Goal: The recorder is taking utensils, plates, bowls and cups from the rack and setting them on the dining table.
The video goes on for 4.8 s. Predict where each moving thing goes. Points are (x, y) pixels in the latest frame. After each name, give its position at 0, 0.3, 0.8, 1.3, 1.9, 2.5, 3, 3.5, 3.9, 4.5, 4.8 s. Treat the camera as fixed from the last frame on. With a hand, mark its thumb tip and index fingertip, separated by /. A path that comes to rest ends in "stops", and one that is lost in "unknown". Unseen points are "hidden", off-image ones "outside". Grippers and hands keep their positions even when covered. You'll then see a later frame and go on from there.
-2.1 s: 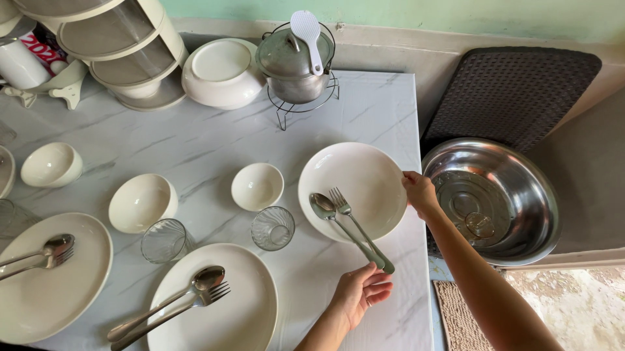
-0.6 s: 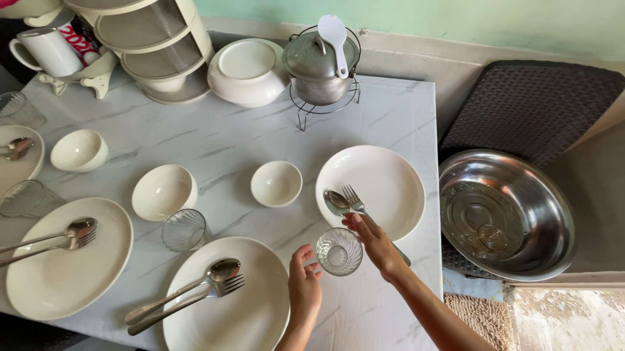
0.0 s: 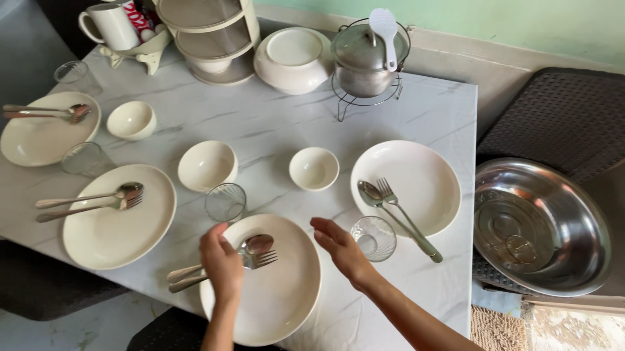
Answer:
steel spoon and fork pair: (234, 261) (222, 265) (217, 291) (215, 275) stops
clear ribbed drinking glass: (227, 203) (227, 203) (227, 203) (227, 203) (217, 217) stops
small white bowl: (313, 169) (313, 169) (313, 169) (313, 169) (313, 169) (313, 169) (318, 169) (324, 165) (324, 158) stops
medium white bowl: (207, 166) (207, 166) (207, 166) (207, 166) (207, 166) (210, 160) (217, 150) stops
left hand: (224, 239)/(224, 224) (204, 261)/(198, 259) (202, 313)/(198, 305) (200, 226)/(199, 209) (190, 236)/(196, 219) (203, 180)/(212, 182) (209, 169)/(214, 172) (192, 171)/(186, 172) (126, 166)/(118, 156) (89, 168)/(46, 133) (75, 174)/(46, 141)
right hand: (318, 231)/(311, 220) (312, 261)/(311, 242) (318, 269)/(313, 249) (265, 198)/(271, 192) (224, 188)/(228, 197) (294, 193)/(295, 196) (316, 184)/(316, 188) (306, 176)/(310, 181) (232, 150)/(236, 143) (175, 188)/(176, 185) (173, 188)/(174, 184)

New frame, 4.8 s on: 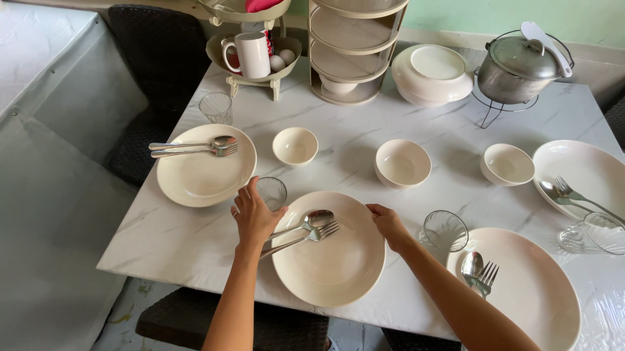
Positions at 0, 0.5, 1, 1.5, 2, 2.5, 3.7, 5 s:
left hand: (287, 210)/(256, 178) (280, 218)/(241, 190) (265, 236)/(237, 215) (150, 288)/(101, 279) outside outside outside outside
right hand: (371, 213)/(362, 209) (370, 216)/(368, 205) (338, 196)/(330, 183) (227, 223)/(216, 206) (24, 278)/(19, 253) outside outside outside

